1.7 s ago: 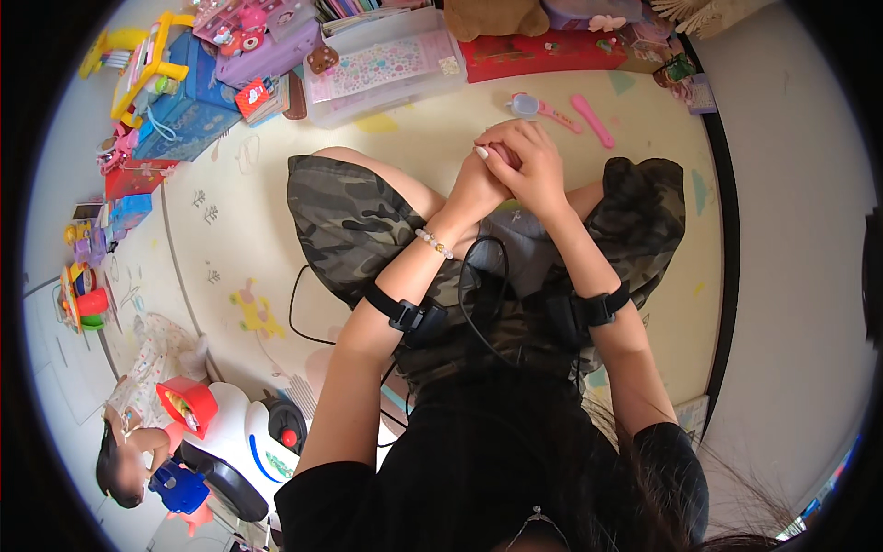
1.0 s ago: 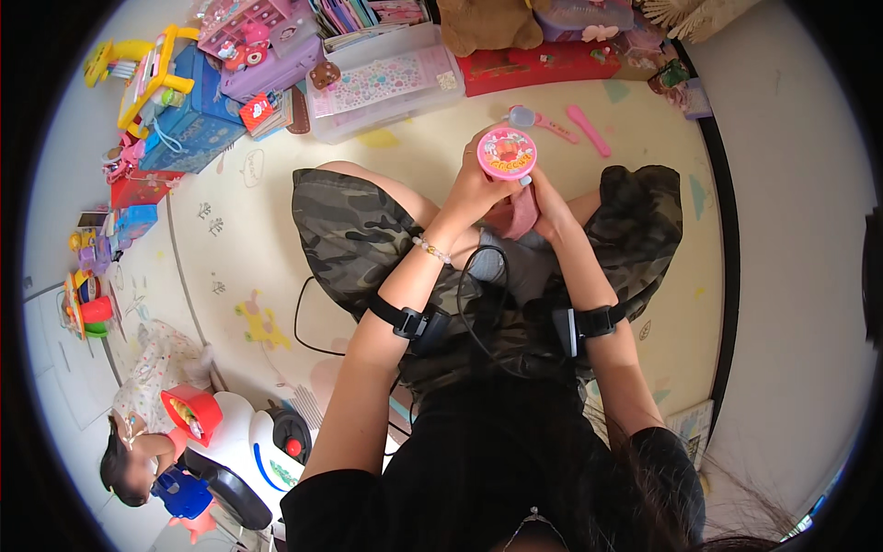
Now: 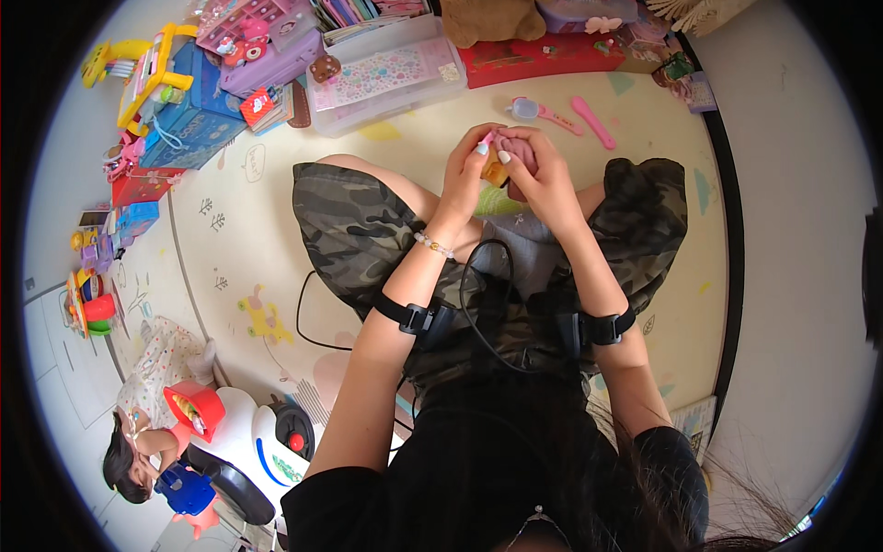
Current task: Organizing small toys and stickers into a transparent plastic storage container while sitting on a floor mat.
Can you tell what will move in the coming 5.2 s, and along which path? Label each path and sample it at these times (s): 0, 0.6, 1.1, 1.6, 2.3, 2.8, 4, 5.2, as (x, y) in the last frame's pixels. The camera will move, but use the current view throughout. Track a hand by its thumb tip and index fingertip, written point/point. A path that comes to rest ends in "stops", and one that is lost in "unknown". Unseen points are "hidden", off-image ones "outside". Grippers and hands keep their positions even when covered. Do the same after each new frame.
yellow toy pudding cup with pink lid: (494, 161) (490, 163) (482, 148) (482, 143) (483, 132) (506, 177) (490, 173) (516, 155)
dusty pink cloth: (519, 160) (532, 183) (542, 199) (508, 148) (530, 159) (535, 176) (511, 173) (553, 193)
left hand: (489, 144)/(503, 130) (475, 149)/(497, 132) (453, 132)/(483, 117) (469, 129)/(486, 124) (452, 122)/(495, 116) (494, 146)/(525, 155) (481, 148)/(496, 150) (518, 175)/(503, 136)
right hand: (508, 157)/(507, 135) (527, 181)/(518, 160) (551, 173)/(538, 165) (511, 150)/(508, 120) (544, 158)/(549, 130) (517, 156)/(528, 148) (514, 174)/(508, 150) (535, 164)/(535, 139)

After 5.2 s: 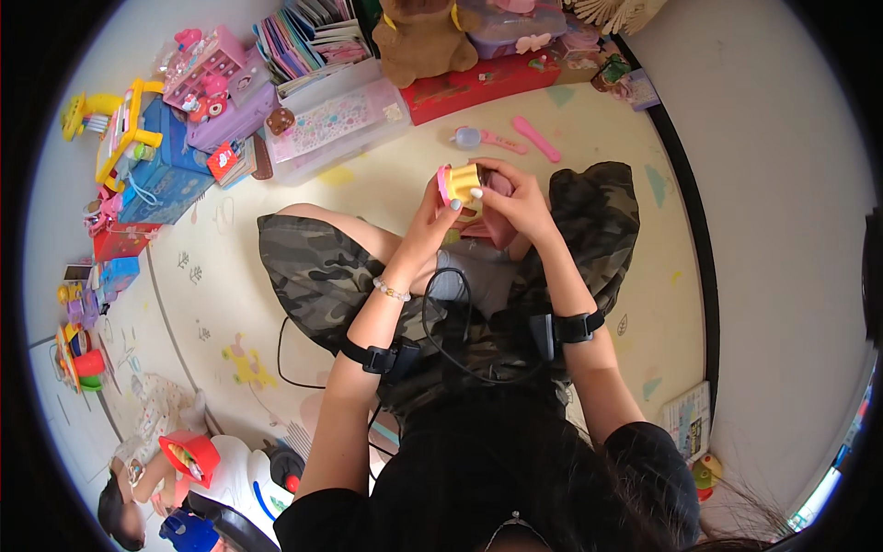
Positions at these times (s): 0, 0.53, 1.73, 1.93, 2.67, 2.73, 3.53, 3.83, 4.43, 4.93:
yellow toy pudding cup with pink lid: (459, 184) (451, 190) (456, 207) (460, 205) (420, 160) (396, 141) (337, 84) stops
yellow toy pudding cup with pink lid: hidden hidden hidden hidden hidden hidden hidden hidden (274, 246) (257, 239)
dusty pink cloth: (497, 214) (486, 195) (478, 201) (493, 182) (474, 197) (473, 196) (469, 186) (467, 188) (497, 187) (487, 192)
left hand: (462, 202)/(446, 167) (461, 211)/(438, 167) (463, 226)/(452, 179) (465, 230)/(455, 182) (440, 180)/(402, 136) (412, 160)/(375, 122) (353, 90)/(321, 79) (353, 83)/(321, 73) (262, 230)/(252, 212) (262, 236)/(250, 227)
right hand: (476, 189)/(474, 165) (491, 202)/(478, 166) (477, 183)/(466, 167) (497, 176)/(503, 153) (475, 179)/(471, 171) (475, 179)/(471, 171) (479, 171)/(473, 168) (477, 173)/(471, 169) (509, 158)/(500, 150) (497, 165)/(490, 162)

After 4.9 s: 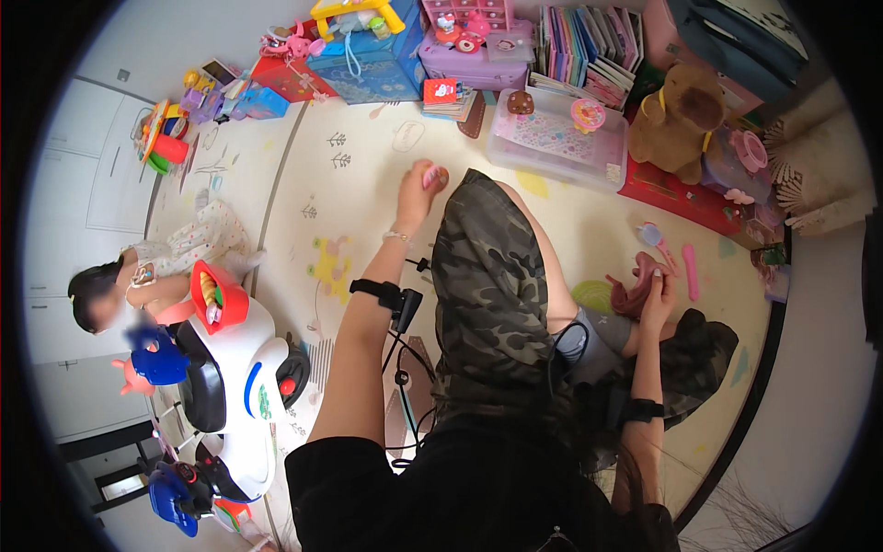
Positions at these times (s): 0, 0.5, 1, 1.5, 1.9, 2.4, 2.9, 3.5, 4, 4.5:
yellow toy pudding cup with pink lid: (432, 177) (603, 197) (619, 232) (618, 263) (616, 287) (622, 270) (616, 264) (655, 261) stops
dusty pink cloth: (636, 287) (644, 292) (646, 289) (618, 250) (634, 274) (633, 287) (623, 285) stops
left hand: (438, 177)/(433, 162) (593, 173)/(614, 185) (624, 253)/(624, 230) (622, 270)/(618, 255) (618, 304)/(621, 277) (627, 286)/(629, 260) (607, 276)/(623, 244) outside outside outside
right hand: (658, 273)/(653, 266) (672, 282)/(665, 268) (675, 279)/(670, 263) (611, 256)/(618, 239) (632, 251)/(631, 253) (638, 258)/(638, 251) (618, 268)/(628, 251) (666, 275)/(650, 267) stops

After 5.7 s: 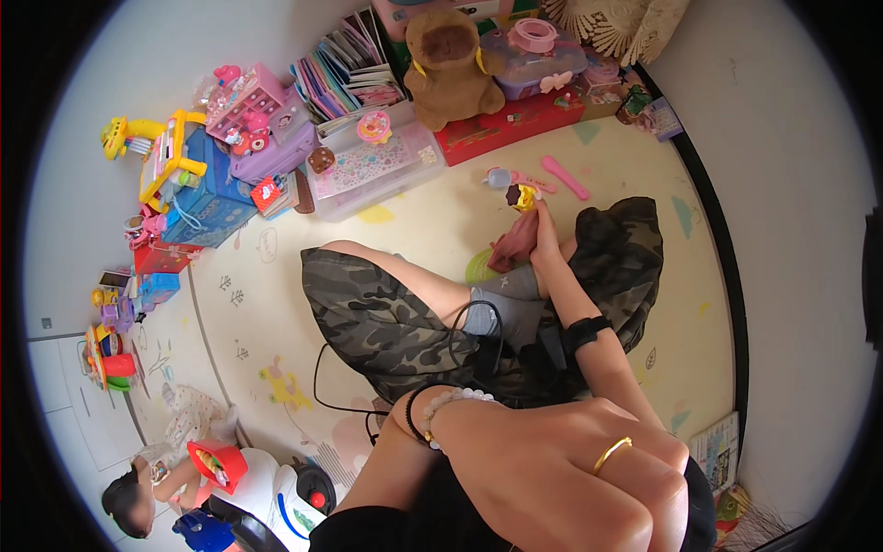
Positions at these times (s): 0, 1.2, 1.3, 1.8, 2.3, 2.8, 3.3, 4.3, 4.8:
left hand: outside outside outside outside/(615, 548) outside outside outside/(615, 541) (641, 551)/(624, 544) (638, 536)/(615, 535)

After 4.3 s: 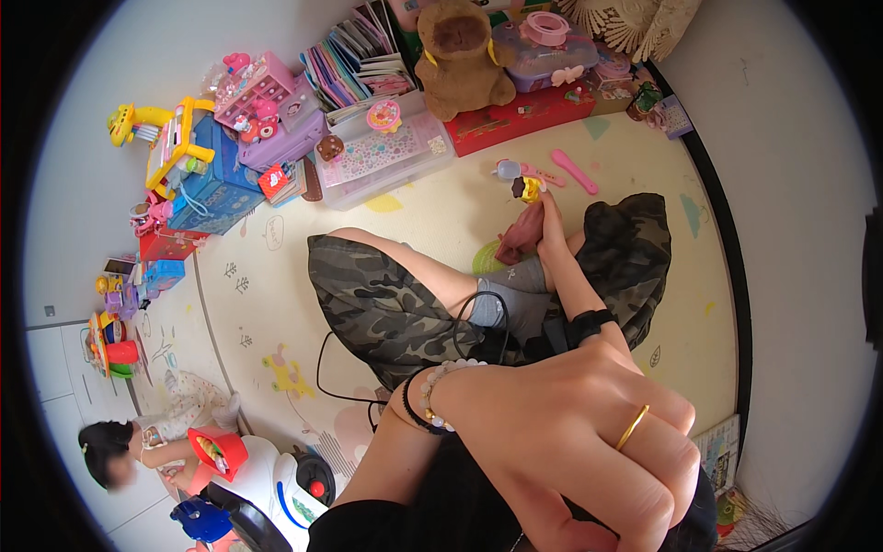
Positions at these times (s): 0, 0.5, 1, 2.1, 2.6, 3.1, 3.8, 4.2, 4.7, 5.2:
left hand: (648, 548)/(630, 540) (643, 532)/(619, 530) outside outside/(617, 542) outside outside/(606, 541) outside/(620, 537) (639, 520)/(599, 502) (646, 487)/(603, 494) (621, 547)/(605, 545)

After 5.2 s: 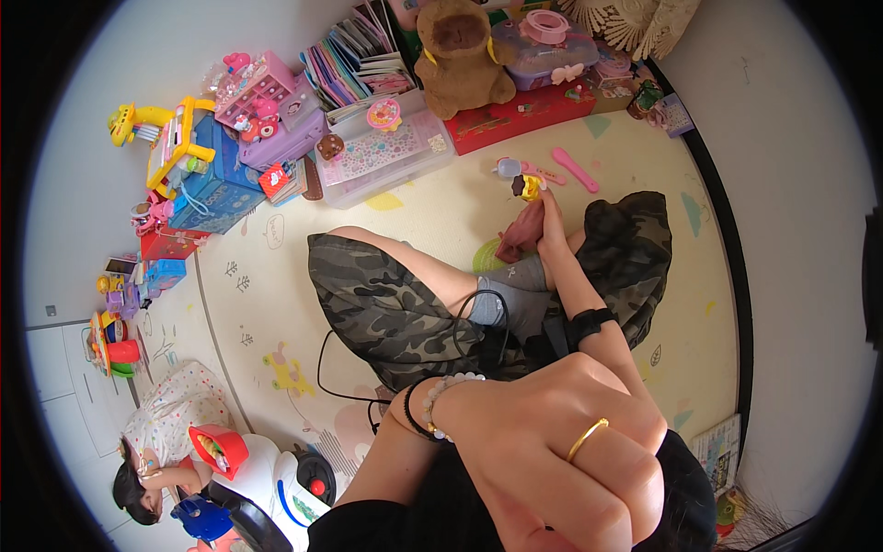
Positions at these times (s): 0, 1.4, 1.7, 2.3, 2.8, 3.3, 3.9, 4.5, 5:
left hand: (619, 547)/(603, 545) outside outside/(632, 544) (643, 549)/(629, 530) (640, 536)/(622, 520) (642, 521)/(617, 508) (636, 451)/(593, 477) (591, 434)/(564, 485) (642, 535)/(622, 523)

